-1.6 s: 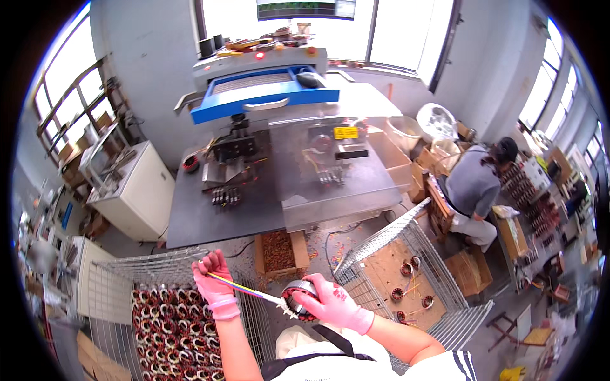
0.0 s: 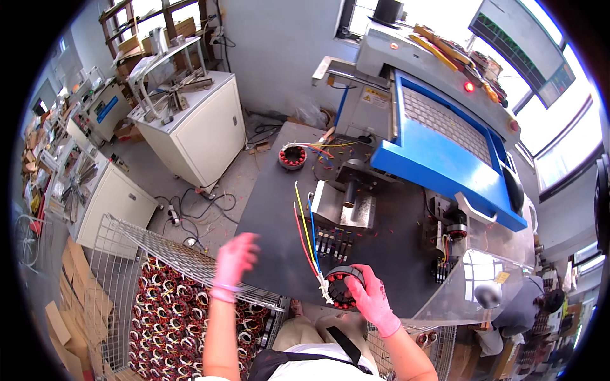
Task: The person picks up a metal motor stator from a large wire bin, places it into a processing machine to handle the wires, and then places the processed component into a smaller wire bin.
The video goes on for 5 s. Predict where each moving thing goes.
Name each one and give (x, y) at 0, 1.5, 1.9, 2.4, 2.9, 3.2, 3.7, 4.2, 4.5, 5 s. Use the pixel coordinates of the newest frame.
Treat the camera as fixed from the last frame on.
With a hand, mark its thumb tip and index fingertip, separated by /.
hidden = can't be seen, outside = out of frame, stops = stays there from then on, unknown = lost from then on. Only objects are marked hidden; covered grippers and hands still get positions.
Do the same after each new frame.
motor stator with colored leads: (345, 288) (343, 198) stops
left hand: (242, 234)/(245, 235) (323, 276)/(325, 257) (318, 276)/(321, 259) (296, 203)/(293, 192) (286, 159)/(304, 164) (321, 243)/(327, 240) (312, 275)/(315, 256) (262, 168)/(278, 169) (316, 254)/(326, 247) (309, 274)/(311, 255)
right hand: (347, 280)/(351, 270) (331, 230)/(332, 228) (327, 232)/(329, 229) (355, 207)/(358, 187) (346, 206)/(348, 199) (328, 217)/(326, 225) (329, 229)/(332, 227) (326, 222)/(324, 226) (319, 223)/(315, 232) (323, 234)/(326, 230)

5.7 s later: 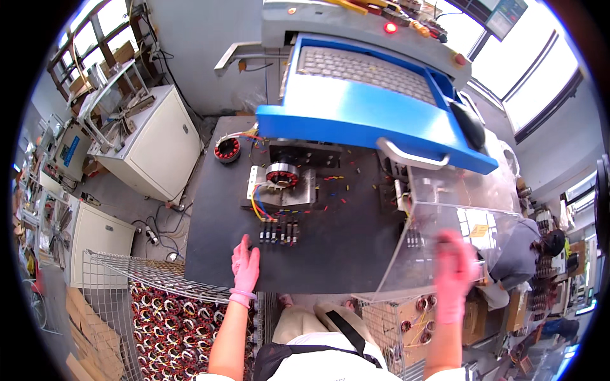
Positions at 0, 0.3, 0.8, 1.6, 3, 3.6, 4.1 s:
motor stator with colored leads: (422, 189) (422, 189) (422, 189) (422, 189) outside outside (207, 361)
clear sliding safety cover: (456, 236) (422, 226) (335, 241) (265, 238) stops
left hand: (256, 251)/(246, 236) (261, 276)/(253, 268) (349, 328)/(345, 320) (409, 265)/(406, 251) (335, 375)/(357, 357) outside outside
right hand: (446, 251)/(448, 237) (492, 273)/(479, 270) (397, 297)/(393, 293) (403, 238)/(414, 218) (361, 354)/(353, 348) outside (223, 362)/(219, 358)

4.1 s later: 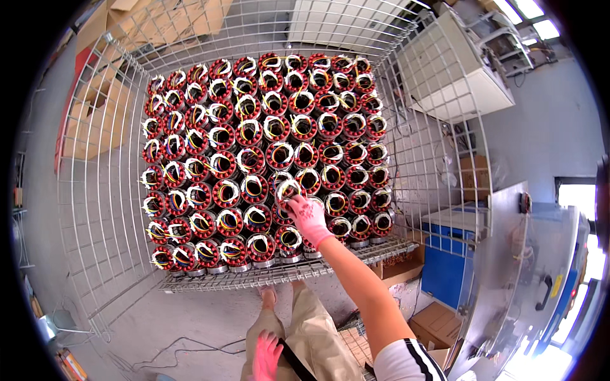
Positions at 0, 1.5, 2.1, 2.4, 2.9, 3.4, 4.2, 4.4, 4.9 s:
motor stator with colored leads: (289, 193) (280, 185) hidden hidden hidden hidden hidden hidden hidden
motor stator with colored leads: hidden hidden (336, 368) (336, 368) (329, 363) outside outside outside outside
left hand: (258, 340)/(267, 331) (270, 344)/(276, 332) (379, 371)/(388, 356) (399, 367)/(415, 357) (405, 358)/(421, 353) outside (513, 289)/(505, 302) (484, 279)/(474, 285) (512, 355)/(505, 356)
right hand: (288, 215)/(291, 206) (296, 227)/(299, 214) outside (315, 376)/(311, 372) (329, 355)/(329, 363) outside outside outside outside

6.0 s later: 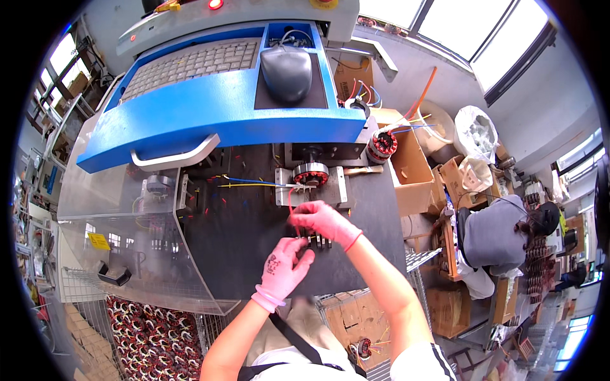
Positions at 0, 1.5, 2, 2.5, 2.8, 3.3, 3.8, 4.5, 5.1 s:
clear sliding safety cover: (133, 238) (133, 238) (133, 238) (133, 238) (133, 238) (133, 238) (133, 238) (250, 235) (366, 215)
left hand: (311, 256)/(305, 243) (309, 265)/(304, 242) (307, 260)/(300, 240) (287, 243)/(297, 231) (305, 272)/(297, 248) (303, 271)/(297, 247) (302, 291)/(294, 268) (197, 310)/(195, 303) (171, 265)/(161, 247)
right hand: (293, 218)/(293, 223) (308, 217)/(312, 214) (306, 222)/(309, 218) (284, 214)/(279, 219) (301, 224)/(304, 218) (302, 222)/(305, 215) (278, 243)/(282, 227) (369, 286)/(356, 292) (443, 250)/(452, 247)

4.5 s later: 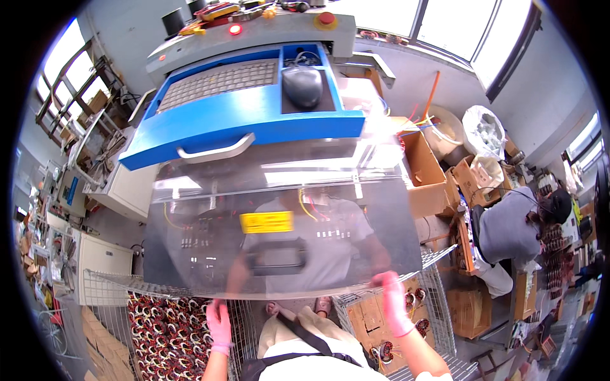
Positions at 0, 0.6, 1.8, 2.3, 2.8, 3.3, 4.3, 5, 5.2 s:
motor stator with colored leads: (190, 190) (190, 190) (184, 312) (212, 378) outside (186, 352) (180, 337) hidden hidden
clear sliding safety cover: (276, 229) (381, 211) (317, 233) stops
left hand: (222, 306)/(220, 300) (198, 262)/(190, 246) (165, 311)/(181, 292) (199, 380)/(203, 359) outside outside outside outside/(255, 371) (318, 360)/(311, 344)
right hand: (386, 274)/(374, 281) (455, 240)/(463, 237) (172, 294)/(168, 275) (179, 354)/(178, 348) outside (193, 359)/(191, 354) (188, 346)/(182, 340) (399, 348)/(402, 345) (398, 366)/(399, 366)

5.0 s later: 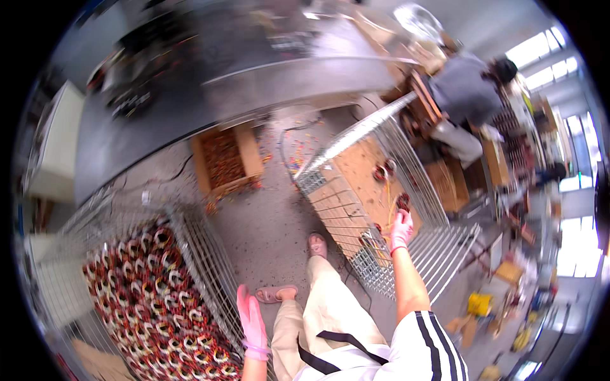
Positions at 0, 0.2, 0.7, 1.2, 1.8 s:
motor stator with colored leads: hidden (383, 232) (376, 232) (403, 200) (311, 297)
left hand: (252, 300)/(241, 287) (318, 231)/(301, 209) (344, 182)/(336, 168) (400, 226)/(395, 232) (276, 294)/(268, 267)
right hand: (399, 213)/(400, 210) (402, 246)/(401, 247) (363, 235)/(373, 234) (398, 209)/(396, 206) (305, 283)/(293, 267)

